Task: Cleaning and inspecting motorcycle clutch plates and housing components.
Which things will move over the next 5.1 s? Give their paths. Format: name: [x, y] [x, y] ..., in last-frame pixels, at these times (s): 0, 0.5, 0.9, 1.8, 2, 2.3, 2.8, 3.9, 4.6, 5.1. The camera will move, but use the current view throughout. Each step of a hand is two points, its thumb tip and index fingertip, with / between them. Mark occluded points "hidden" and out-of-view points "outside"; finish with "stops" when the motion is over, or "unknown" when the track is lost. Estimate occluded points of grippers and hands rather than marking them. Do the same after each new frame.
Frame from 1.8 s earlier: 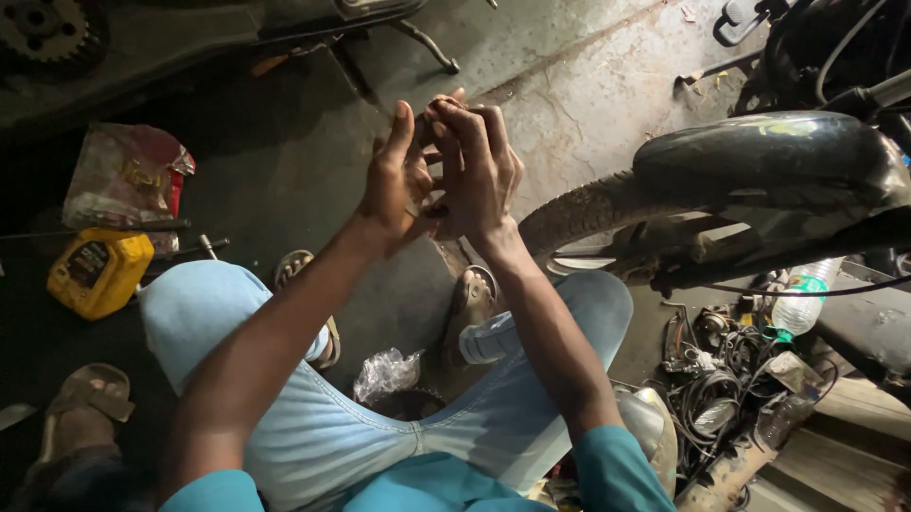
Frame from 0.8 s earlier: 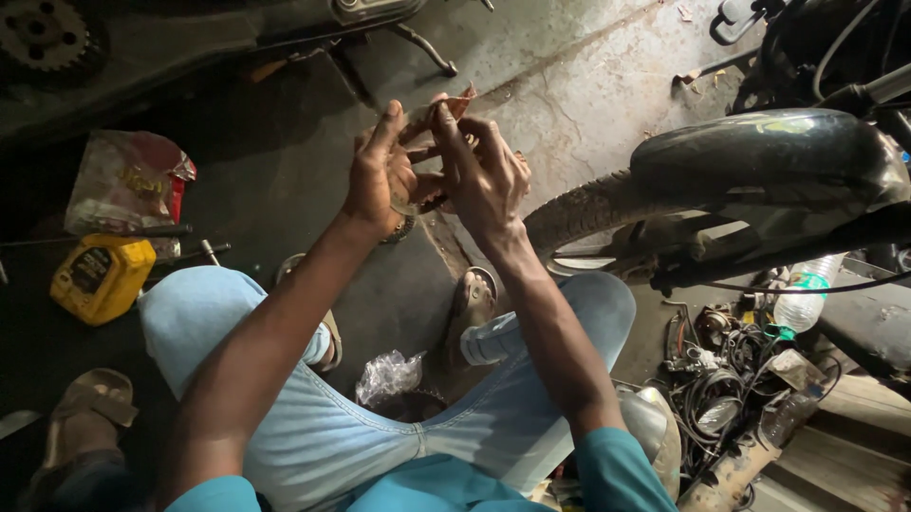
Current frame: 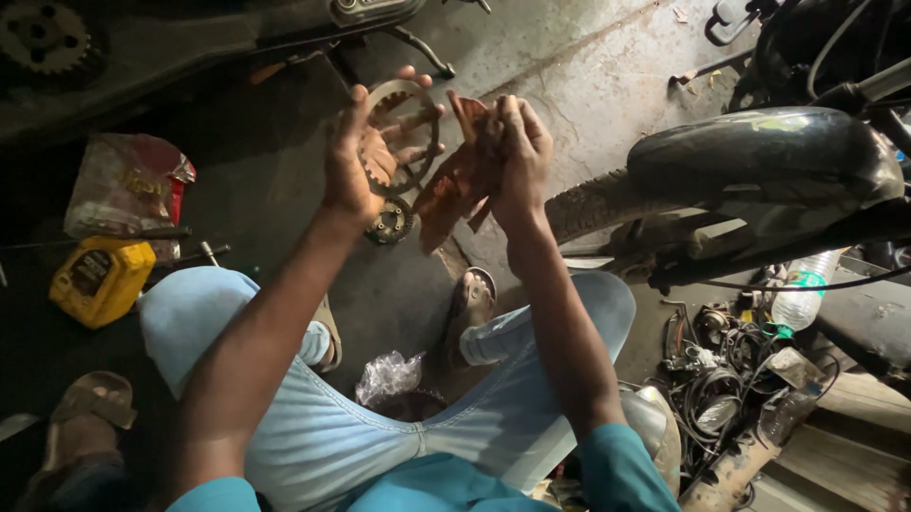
toothed steel clutch plate: [397, 137] [406, 145] [407, 152] [377, 129] [390, 136] [422, 146] [412, 162] [389, 139] [378, 130] [369, 125]
orange striped rag: [458, 174] [448, 164] [452, 158] [395, 223] [397, 212] [410, 213] [430, 215] [418, 120] [417, 165] [456, 161]
left hand: [356, 90]/[410, 76] [369, 101]/[416, 81] [365, 109]/[416, 95] [298, 94]/[376, 65] [320, 100]/[391, 77] [361, 121]/[432, 108] [361, 115]/[444, 112] [413, 129]/[422, 120] [387, 103]/[394, 94] [341, 78]/[367, 55]
right hand: [507, 105]/[492, 116] [463, 117]/[455, 113] [452, 125]/[457, 116] [389, 196]/[395, 179] [378, 198]/[384, 185] [387, 167]/[395, 156] [427, 133]/[440, 129] [430, 154]/[438, 129] [458, 146]/[433, 150] [493, 143]/[451, 136]

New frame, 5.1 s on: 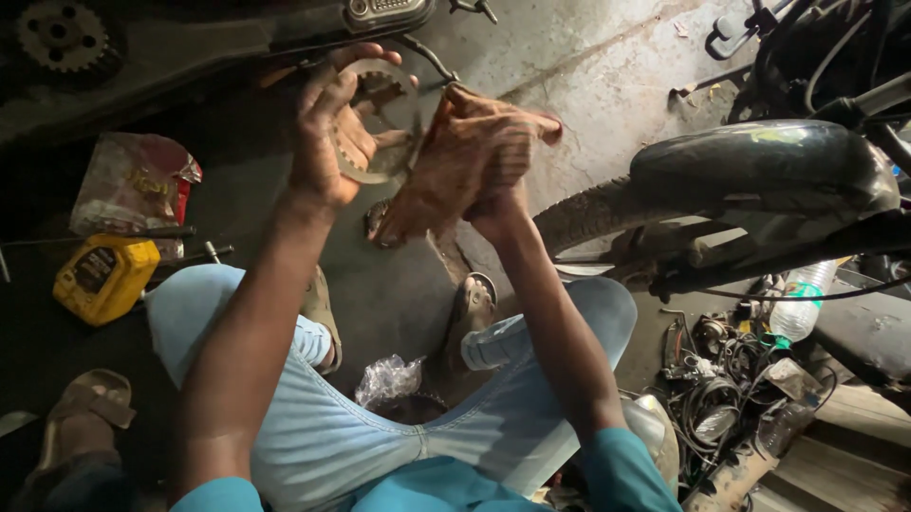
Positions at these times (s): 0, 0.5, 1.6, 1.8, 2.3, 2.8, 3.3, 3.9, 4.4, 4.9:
toothed steel clutch plate: [374, 121] [410, 133] [538, 68] [531, 71] [450, 103] [487, 97] [461, 106] [388, 150] [425, 129] [449, 119]
orange striped rag: [458, 159] [436, 159] [473, 161] [482, 156] [476, 153] [496, 160] [478, 153] [439, 176] [464, 171] [466, 166]
left hand: [348, 73]/[374, 51] [373, 84]/[387, 107] [416, 147]/[428, 133] [432, 137]/[412, 145] [436, 175]/[483, 208] [476, 160]/[471, 187] [445, 152]/[440, 108] [413, 112]/[415, 134] [370, 89]/[368, 73] [356, 94]/[345, 122]
right hand: [497, 143]/[454, 135] [446, 161]/[430, 160] [561, 123]/[529, 98] [565, 119]/[535, 92] [514, 118]/[494, 93] [537, 131]/[514, 107] [523, 125]/[497, 93] [468, 156]/[431, 122] [500, 148]/[462, 125] [525, 150]/[481, 127]

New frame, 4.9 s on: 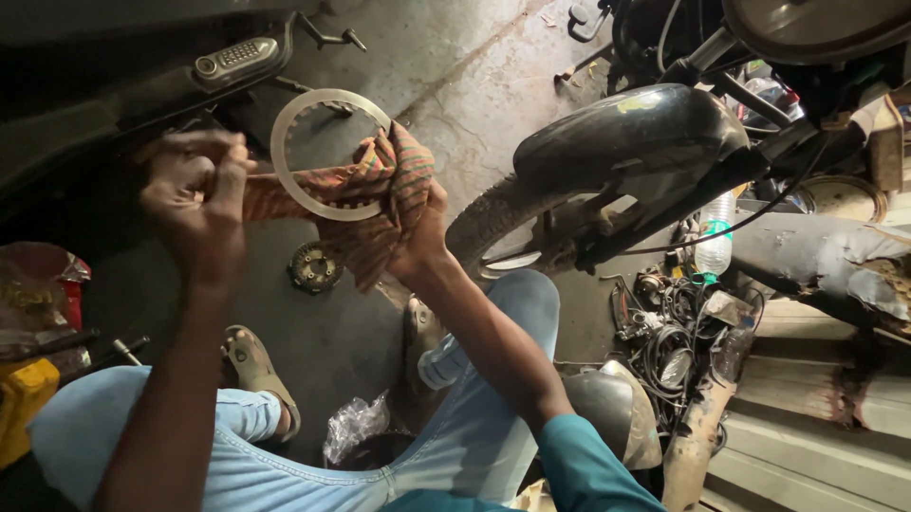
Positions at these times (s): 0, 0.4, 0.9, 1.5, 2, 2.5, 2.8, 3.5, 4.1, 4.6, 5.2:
toothed steel clutch plate: [335, 155] [366, 140] [372, 127] [390, 121] [299, 217] [292, 181] [286, 176] [285, 192] [296, 202] [305, 163] [323, 166]
orange striped rag: [363, 196] [379, 200] [358, 187] [385, 176] [348, 210] [346, 203] [326, 227] [335, 231] [349, 204] [341, 230] [356, 228]
left hand: [229, 151]/[225, 181] [295, 213]/[291, 184] [275, 186]/[270, 181] [304, 204]/[269, 146] [270, 153]/[285, 147] [242, 139]/[253, 160] [200, 146]/[222, 165] [246, 164]/[251, 179] [258, 167]/[256, 187] [173, 105]/[177, 124] outside
right hand: [418, 168]/[369, 155] [439, 148]/[407, 109] [450, 138]/[415, 113] [445, 123]/[412, 104] [362, 190]/[351, 196] [361, 196]/[346, 206] [346, 212]/[330, 221] [352, 215]/[338, 213] [354, 194]/[342, 196] [364, 204]/[354, 208] [372, 192]/[362, 202]

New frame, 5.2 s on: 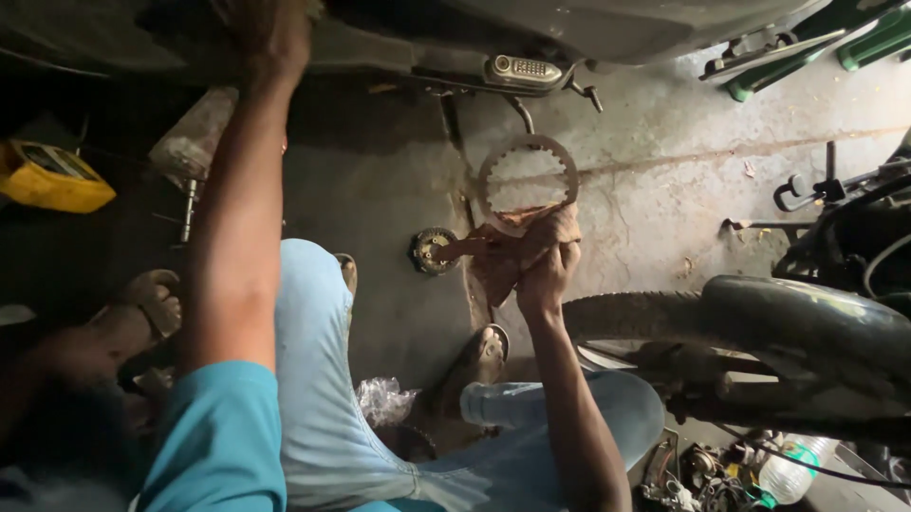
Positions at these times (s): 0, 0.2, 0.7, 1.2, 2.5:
toothed steel clutch plate: [528, 185] [530, 183] [483, 200] [561, 172] hidden
orange striped rag: [518, 247] [523, 245] [502, 244] [534, 251] [548, 216]
left hand: outside [161, 9]/outside [452, 111]/[447, 94] [569, 144]/[563, 153] [380, 57]/outside
right hand: [550, 229]/[538, 232] [550, 228]/[542, 234] [526, 233]/[514, 234] [555, 247]/[546, 239] [538, 219]/[535, 237]

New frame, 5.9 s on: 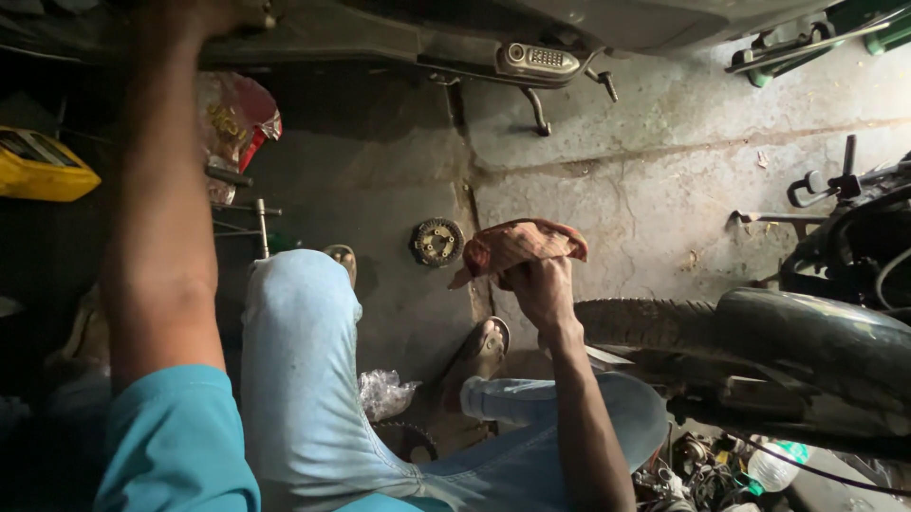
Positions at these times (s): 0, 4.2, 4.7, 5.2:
left hand: [274, 23]/outside [479, 2]/outside [503, 22]/outside [502, 67]/[487, 29]

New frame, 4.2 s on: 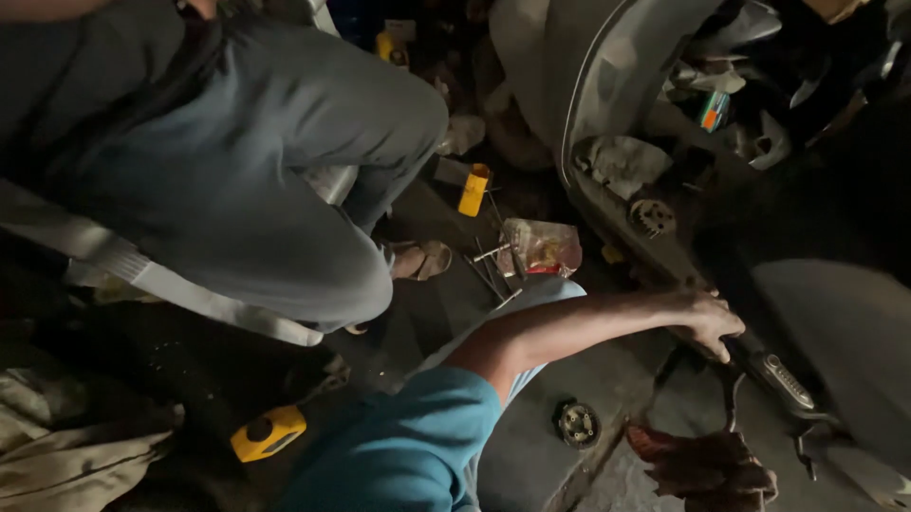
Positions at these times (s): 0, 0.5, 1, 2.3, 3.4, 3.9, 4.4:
orange striped rag: hidden hidden hidden outside [665, 511] [664, 499] [680, 499]
dark clutch friction ring: [576, 424] [576, 424] [576, 424] [540, 422] [731, 448] [779, 503] [777, 498]
left hand: [725, 367]/[730, 341] [732, 389]/[737, 361] [703, 409]/[705, 383] [499, 457]/[535, 419] [651, 483]/[685, 410] [714, 476]/[706, 473] [732, 459]/[716, 454]

